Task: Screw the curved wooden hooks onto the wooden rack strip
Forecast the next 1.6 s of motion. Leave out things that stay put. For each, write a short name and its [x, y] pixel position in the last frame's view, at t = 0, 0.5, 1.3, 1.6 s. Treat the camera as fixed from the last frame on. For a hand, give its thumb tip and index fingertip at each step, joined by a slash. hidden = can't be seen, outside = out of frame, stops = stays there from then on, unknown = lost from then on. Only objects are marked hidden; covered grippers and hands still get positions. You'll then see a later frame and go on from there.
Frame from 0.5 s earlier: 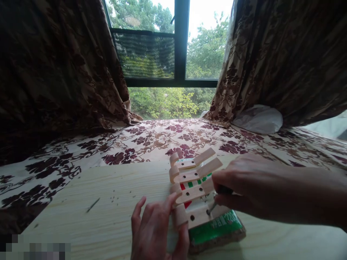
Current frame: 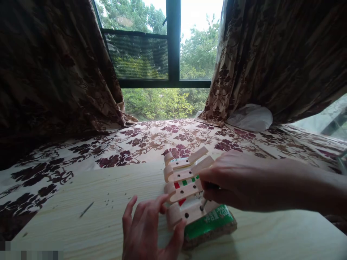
black-handled screwdriver: [208, 194] [210, 191] [213, 187] [209, 191]

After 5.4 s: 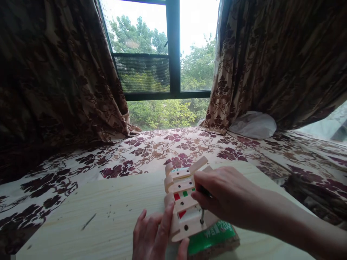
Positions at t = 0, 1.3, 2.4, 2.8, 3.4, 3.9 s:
right hand: [198, 194]/[208, 200] [199, 188]/[209, 195] [195, 188]/[208, 193] [201, 193]/[213, 198] [203, 192]/[216, 197] [205, 197]/[215, 201]

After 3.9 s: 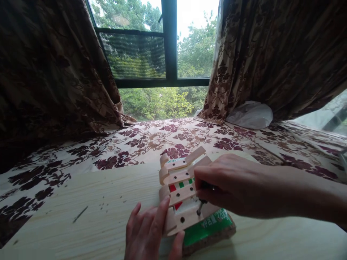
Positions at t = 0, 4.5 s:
black-handled screwdriver: [203, 196] [203, 206]
right hand: [203, 190]/[213, 194] [206, 199]/[216, 202]

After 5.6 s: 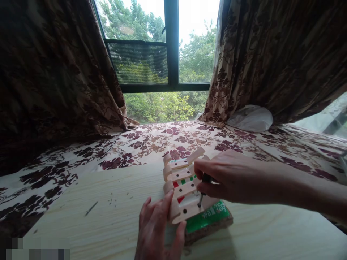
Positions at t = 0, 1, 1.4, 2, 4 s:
black-handled screwdriver: [204, 186] [205, 188] [204, 187] [208, 191] [199, 203]
right hand: [202, 184]/[208, 183] [205, 187]/[214, 191] [206, 185]/[208, 186] [215, 190]/[213, 193] [213, 202]/[216, 205]

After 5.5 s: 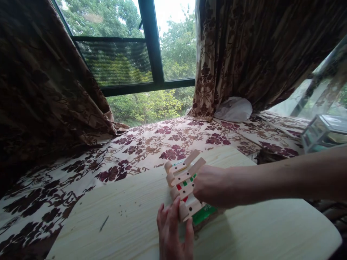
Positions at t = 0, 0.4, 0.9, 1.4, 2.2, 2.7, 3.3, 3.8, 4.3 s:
black-handled screwdriver: hidden hidden [201, 202] [202, 198] [202, 198] [202, 198] [201, 193] [201, 195] hidden

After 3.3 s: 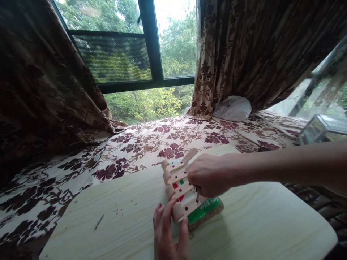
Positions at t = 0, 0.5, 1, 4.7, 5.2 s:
black-handled screwdriver: [198, 191] [198, 194] hidden [213, 190] [197, 195]
right hand: [202, 188]/[202, 188] [200, 190]/[202, 192] [199, 194]/[209, 200] [218, 191]/[213, 196] [203, 190]/[206, 195]

